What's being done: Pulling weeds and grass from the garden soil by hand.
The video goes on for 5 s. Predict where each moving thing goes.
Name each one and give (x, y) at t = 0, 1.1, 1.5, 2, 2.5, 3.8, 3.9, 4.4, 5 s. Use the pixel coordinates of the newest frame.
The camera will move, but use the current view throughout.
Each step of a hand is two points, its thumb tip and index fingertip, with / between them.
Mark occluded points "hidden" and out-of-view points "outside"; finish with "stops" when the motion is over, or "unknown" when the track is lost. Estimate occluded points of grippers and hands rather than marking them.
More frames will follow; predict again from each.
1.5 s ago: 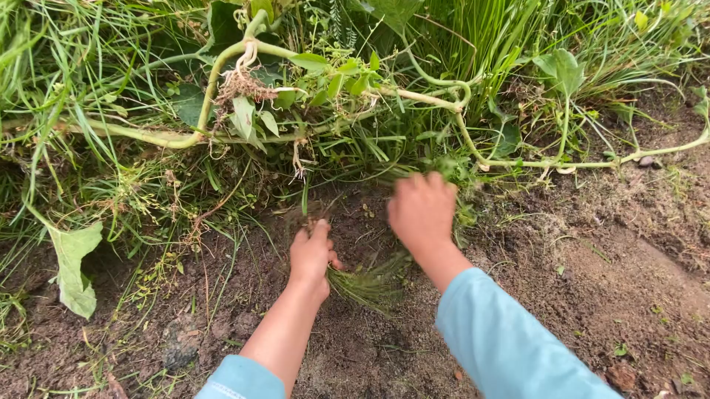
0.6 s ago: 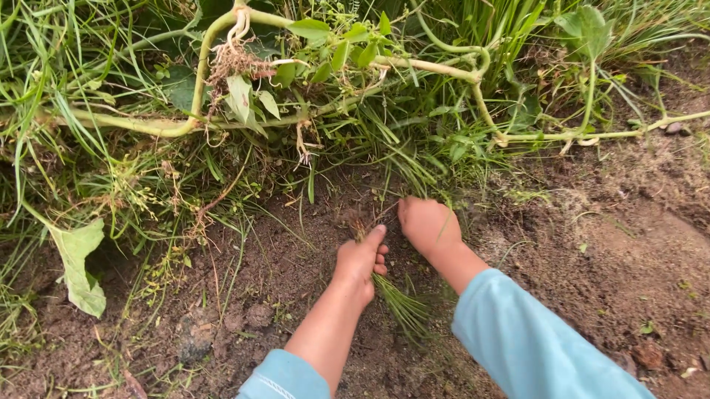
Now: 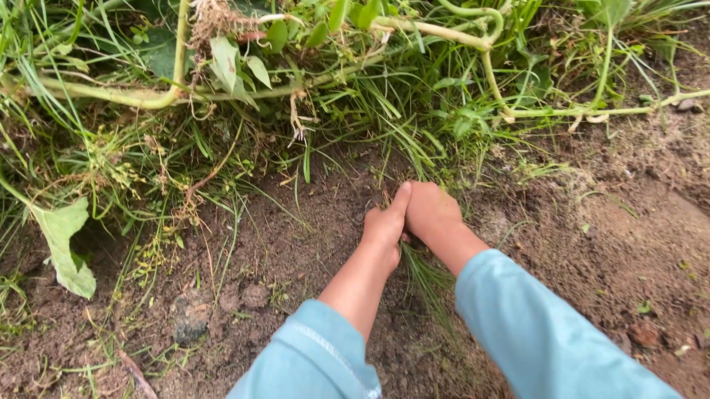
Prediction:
bunch of grass weeds: (410, 257) (346, 257) (379, 257) (368, 253) (366, 268) (346, 259) (349, 252) (358, 237) (353, 254)
left hand: (407, 183)/(406, 208) (317, 197)/(319, 208) (379, 193)/(375, 207) (365, 187)/(359, 197) (362, 201)/(358, 211) (349, 197)/(341, 206) (336, 194)/(335, 207) (341, 188)/(344, 190) (340, 189)/(335, 194)
right hand: (407, 201)/(412, 207) (370, 183)/(391, 164) (416, 190)/(429, 208) (404, 215)/(415, 208) (430, 153)/(441, 167) (376, 172)/(376, 176) (351, 201)/(355, 210) (374, 181)/(373, 177) (428, 142)/(442, 160)

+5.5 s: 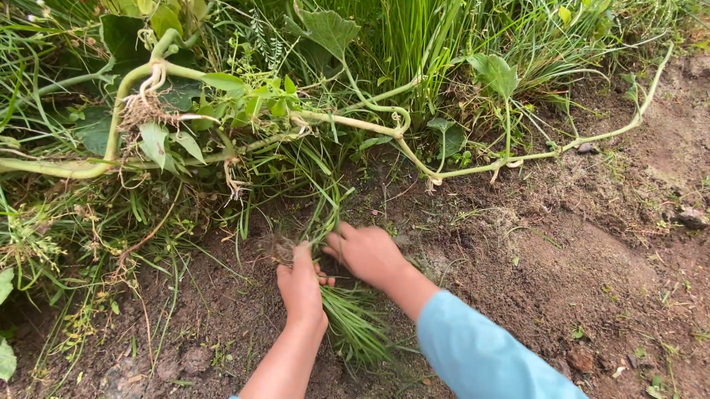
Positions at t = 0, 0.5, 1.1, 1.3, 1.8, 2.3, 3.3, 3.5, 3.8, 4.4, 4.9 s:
bunch of grass weeds: (336, 305) (312, 318) (317, 316) (331, 308) (277, 205) outside hidden hidden hidden hidden hidden
long squash vine tangled with weeds: (232, 141) (232, 141) (232, 141) (232, 141) (232, 141) (232, 141) outside outside (163, 20) outside outside
left hand: (304, 244)/(307, 256) (289, 242)/(283, 263) (298, 249)/(293, 269) (309, 239)/(287, 261) (262, 168)/(265, 167) outside outside (5, 119)/(14, 76) (65, 180)/(57, 128) outside (57, 76)/(71, 70)
right hand: (329, 249)/(333, 240) (314, 197)/(311, 173) (326, 196)/(332, 198) (317, 247)/(328, 254) (289, 266)/(275, 186) outside outside outside (259, 10)/(274, 22) outside outside

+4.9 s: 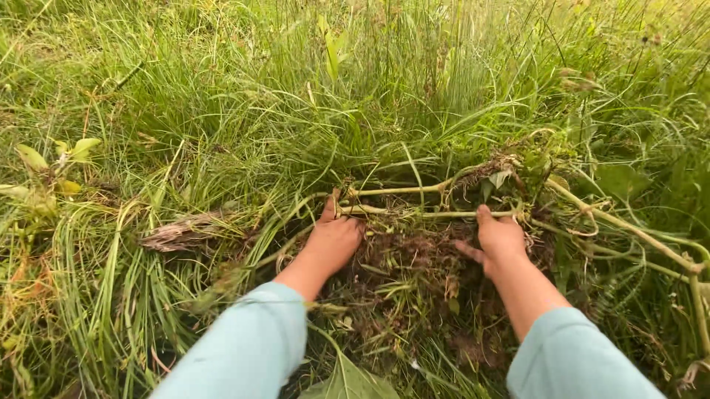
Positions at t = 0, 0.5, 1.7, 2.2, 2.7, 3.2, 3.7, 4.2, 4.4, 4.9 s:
long squash vine tangled with weeds: (499, 208) (506, 198) outside stops
left hand: (349, 233)/(355, 229) (374, 237)/(419, 227) outside/(415, 381) outside outside outside outside outside outside outside
right hand: (487, 207)/(483, 210) (484, 187)/(458, 189) outside/(498, 372) outside/(445, 395) outside outside outside/(444, 387) outside outside outside

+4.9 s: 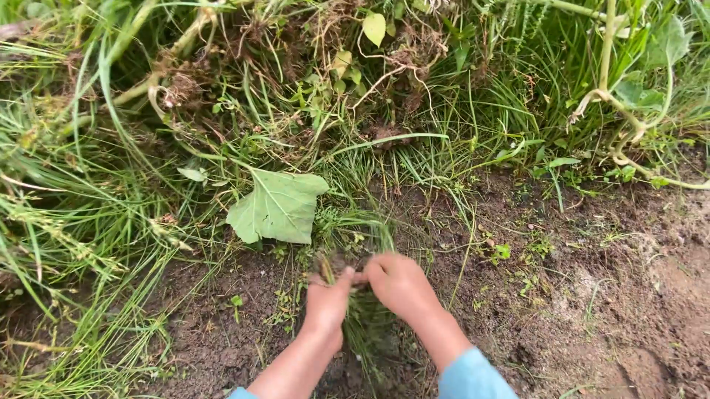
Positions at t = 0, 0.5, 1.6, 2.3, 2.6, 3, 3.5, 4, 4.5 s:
bunch of grass with roots: (355, 310) (356, 312) (287, 340) (300, 358) outside outside outside outside (81, 393)
left hand: (348, 270)/(349, 273) (354, 272)/(343, 270) (272, 296)/(271, 304) (290, 324)/(290, 320) (158, 371)/(149, 356) (85, 369)/(65, 367) (66, 368)/(63, 351) (92, 387)/(72, 355) (103, 357)/(93, 333)
right hand: (372, 266)/(372, 273) (399, 231)/(406, 225) (312, 250)/(320, 256) (302, 348)/(311, 348) (277, 309)/(262, 304) (293, 207)/(289, 201) (259, 371)/(241, 365) (261, 293)/(279, 300) outside/(261, 392)

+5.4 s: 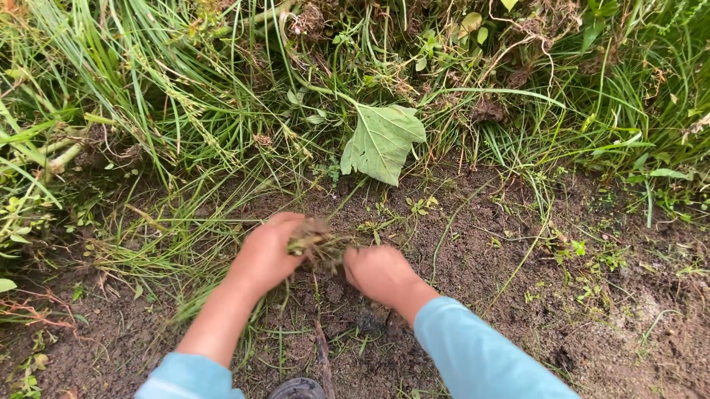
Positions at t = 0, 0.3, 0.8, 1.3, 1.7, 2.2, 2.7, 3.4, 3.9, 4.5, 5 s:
bunch of grass with roots: (291, 253) (292, 230) (291, 226) (325, 226) (340, 249) (346, 253) outside outside hidden hidden hidden
left hand: (299, 255)/(301, 230) (306, 228)/(308, 214) (317, 227)/(305, 217) (348, 227)/(341, 212) (360, 220)/(360, 216) (369, 214)/(364, 209) outside (468, 150)/(467, 133) (514, 232)/(501, 222) (550, 252)/(550, 264) (504, 251)/(506, 257)
right hand: (350, 268)/(361, 269) (377, 240)/(376, 211) (371, 233)/(384, 235) (425, 202)/(420, 185) (412, 204)/(423, 224) (359, 237)/(359, 228) outside (596, 62)/(586, 50) (554, 230)/(548, 223) (567, 236)/(569, 235) (513, 209)/(520, 216)

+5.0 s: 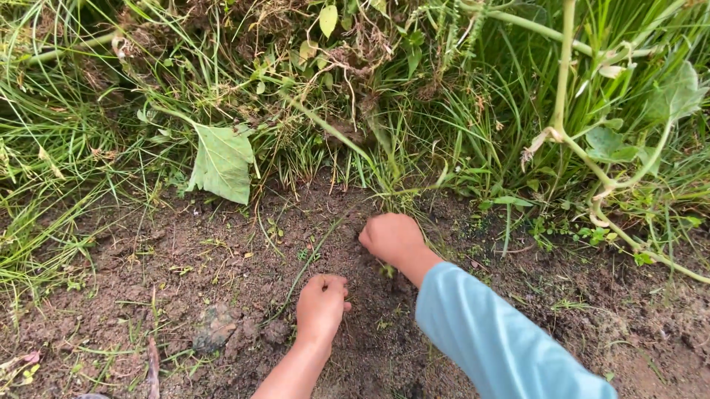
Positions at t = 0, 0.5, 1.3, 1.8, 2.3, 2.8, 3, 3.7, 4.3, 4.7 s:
grass clump with soil clod: hidden (418, 189) (362, 286) (208, 254) (264, 272) (319, 273) (342, 284) (300, 281) (313, 277) (324, 282)
left hand: (336, 280)/(344, 285) (349, 267)/(354, 271) (371, 264)/(377, 275) (220, 214)/(219, 214) (292, 232)/(278, 245) (329, 230)/(334, 245) (341, 236)/(346, 251) (283, 233)/(294, 244) (305, 231)/(310, 246) (323, 236)/(326, 252)
right hand: (367, 237)/(377, 244) (377, 208)/(396, 199) (371, 285)/(371, 280) (395, 244)/(423, 246) (338, 201)/(332, 187) (342, 219)/(354, 237) (345, 230)/(352, 250) (340, 197)/(357, 207) (371, 195)/(384, 173) (397, 189)/(416, 207)

